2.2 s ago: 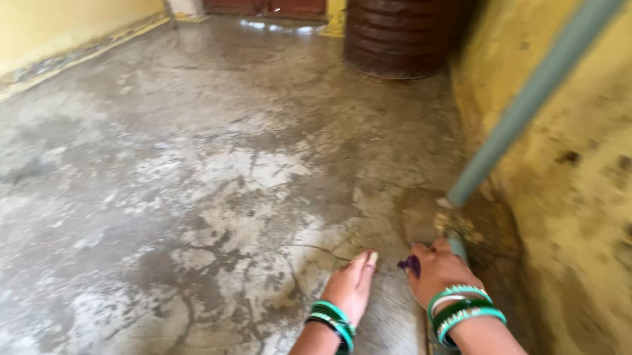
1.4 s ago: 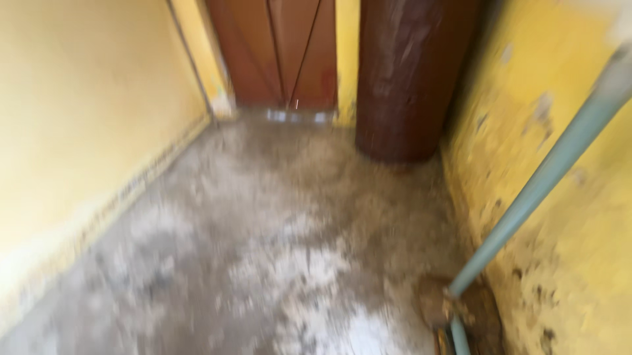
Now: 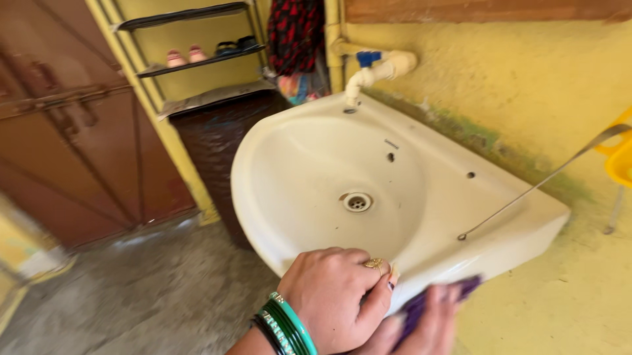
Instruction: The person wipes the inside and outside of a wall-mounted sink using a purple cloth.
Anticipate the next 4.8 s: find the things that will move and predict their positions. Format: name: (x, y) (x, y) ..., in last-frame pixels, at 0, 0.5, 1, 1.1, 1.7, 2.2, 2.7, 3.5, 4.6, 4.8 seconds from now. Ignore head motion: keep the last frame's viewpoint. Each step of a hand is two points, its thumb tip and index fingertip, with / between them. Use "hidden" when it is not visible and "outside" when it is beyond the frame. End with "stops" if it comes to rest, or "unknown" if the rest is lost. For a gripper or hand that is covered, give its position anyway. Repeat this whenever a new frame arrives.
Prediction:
purple cloth: (425, 304) (452, 304) (458, 322) (428, 317) (258, 272) (229, 243) (255, 262) (355, 271) (349, 276) (368, 253)
left hand: (389, 282)/(375, 291) (408, 292)/(386, 304) (411, 303)/(394, 309) (405, 295)/(399, 297) (255, 293)/(264, 274) (192, 263)/(240, 231) (204, 238)/(229, 220) (268, 225)/(224, 197) (238, 213)/(214, 193) (243, 213)/(217, 194)
right hand: (406, 308)/(446, 282) (487, 284)/(509, 263) (472, 305)/(509, 278) (423, 331)/(448, 298) (231, 287)/(222, 251) (240, 288)/(214, 257) (235, 241)/(242, 212) (339, 265)/(351, 243) (317, 270)/(329, 250) (352, 279)/(361, 247)

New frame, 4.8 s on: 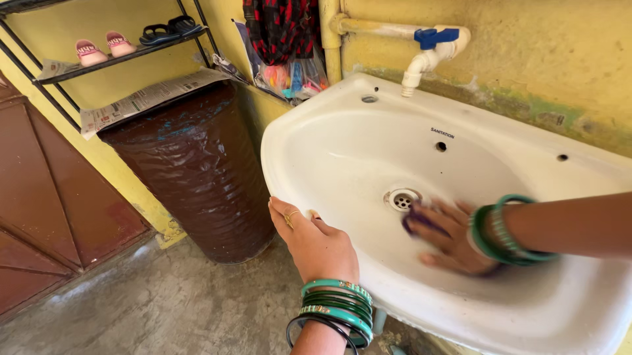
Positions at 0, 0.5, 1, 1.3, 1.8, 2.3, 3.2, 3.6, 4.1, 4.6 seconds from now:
purple cloth: (430, 229) (388, 259) (306, 204) (250, 144) (345, 99) (438, 116) (420, 191) (343, 162) (398, 241) (460, 244)
left hand: (313, 216)/(270, 200) (319, 219)/(265, 193) (281, 205)/(263, 199) (287, 206)/(253, 196) (290, 201)/(255, 193) (297, 199)/(259, 190) (316, 197)/(306, 183) (311, 197)/(303, 178) (307, 190)/(294, 165) (304, 186)/(310, 175)
right hand: (426, 258)/(415, 223) (351, 247)/(342, 229) (310, 222)/(286, 206) (254, 158)/(238, 153) (337, 116)/(336, 102) (426, 155)/(409, 116) (399, 229)/(398, 199) (318, 190)/(317, 160) (367, 246)/(351, 226) (427, 239)/(409, 200)

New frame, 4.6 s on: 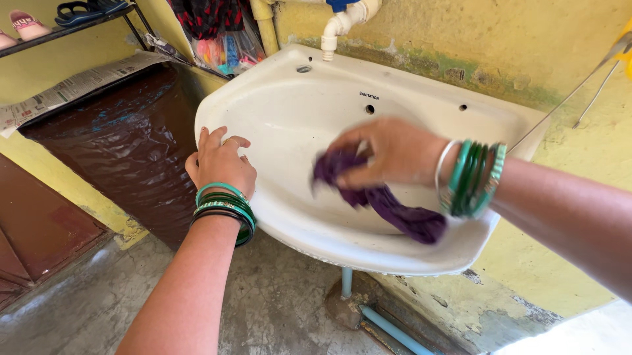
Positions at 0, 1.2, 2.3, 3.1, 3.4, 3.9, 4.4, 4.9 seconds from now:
purple cloth: (373, 192) (359, 163) (329, 63) (276, 143) (311, 210) (317, 187) (366, 206) (237, 136)
left hand: (241, 160)/(247, 149) (237, 157)/(247, 157) (242, 169)/(257, 162) (238, 159)/(251, 138) (242, 154)/(244, 131) (255, 147)/(236, 138) (254, 148)/(242, 145) (226, 133)/(216, 128)
right hand: (344, 190)/(331, 159) (337, 115)/(356, 105) (352, 50)/(351, 40) (261, 157)/(274, 127) (295, 213)/(292, 197) (307, 207)/(305, 182) (350, 226)/(346, 201) (223, 152)/(221, 132)

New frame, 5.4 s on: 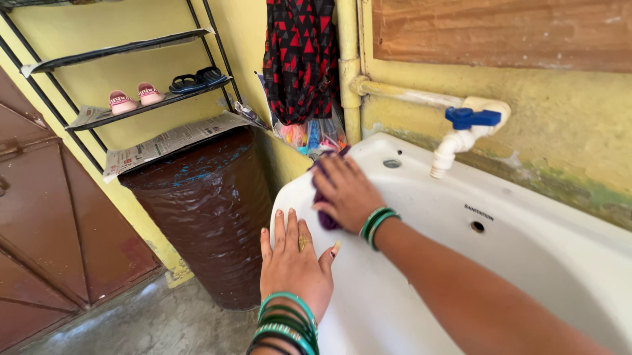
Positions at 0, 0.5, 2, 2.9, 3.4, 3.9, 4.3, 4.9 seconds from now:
purple cloth: (331, 187) (461, 172) (485, 350) (273, 192) (276, 194) (371, 336) (399, 335) (383, 241)
left hand: (332, 246)/(298, 216) (335, 255)/(306, 229) (338, 258)/(332, 240) (284, 209)/(258, 196) (286, 209)/(264, 196) (320, 212)/(290, 190) (321, 216)/(296, 199) (327, 237)/(303, 207)
right hand: (312, 209)/(311, 171) (426, 203)/(439, 170) (444, 279)/(431, 271) (278, 210)/(273, 186) (269, 217)/(265, 191) outside/(354, 298) (401, 354)/(394, 313) (380, 274)/(377, 235)

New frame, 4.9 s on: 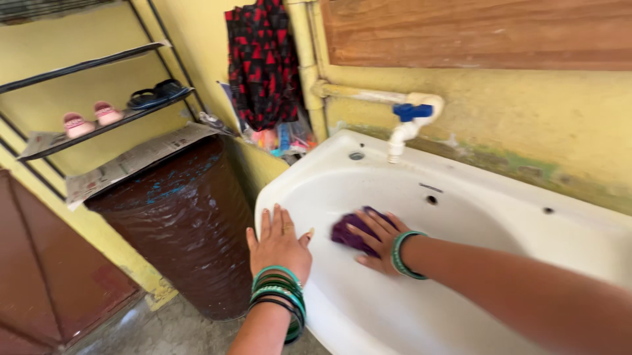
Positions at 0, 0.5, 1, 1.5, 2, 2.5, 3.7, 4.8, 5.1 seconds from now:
purple cloth: (357, 230) (344, 221) (434, 277) (457, 316) (319, 234) (330, 285) outside (560, 303) outside
left hand: (307, 233)/(282, 210) (305, 229)/(280, 209) (307, 233)/(287, 210) (303, 229)/(286, 211) (288, 210)/(265, 196) (293, 208)/(274, 196) (314, 239)/(302, 217) outside/(481, 345) (449, 345)/outside
right hand: (358, 260)/(351, 225) (343, 252)/(339, 218) (432, 302)/(402, 267) (456, 336)/(420, 288) (301, 246)/(311, 220) (335, 313)/(334, 275) outside/(486, 347) (547, 327)/(523, 294) outside

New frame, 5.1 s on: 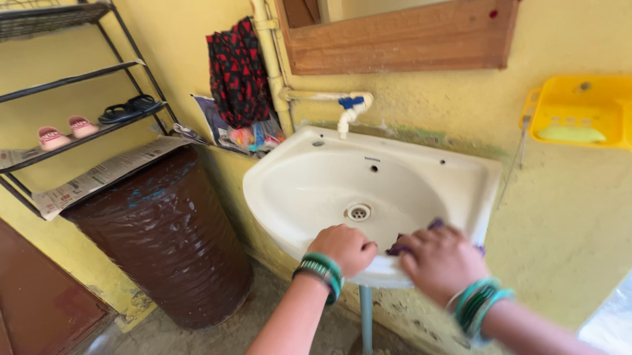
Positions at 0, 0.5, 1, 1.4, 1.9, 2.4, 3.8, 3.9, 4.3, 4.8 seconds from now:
purple cloth: (425, 242) (356, 250) (256, 218) (276, 204) (318, 221) (322, 217) (331, 230) (331, 230) (328, 249) (322, 196)
left hand: (371, 246)/(359, 262) (302, 223)/(313, 234) (230, 228)/(255, 214) (270, 199)/(243, 196) (273, 214)/(271, 213) (272, 213)/(271, 213) (272, 213)/(274, 211) (271, 213)/(272, 209) (265, 213)/(246, 192) (265, 212)/(248, 196)
right hand: (405, 255)/(404, 249) (365, 279)/(348, 250) (266, 237)/(252, 227) (281, 224)/(273, 205) (320, 215)/(313, 207) (320, 242)/(309, 225) (335, 208)/(337, 195) (321, 218)/(317, 201) (329, 255)/(314, 245) (307, 215)/(299, 198)

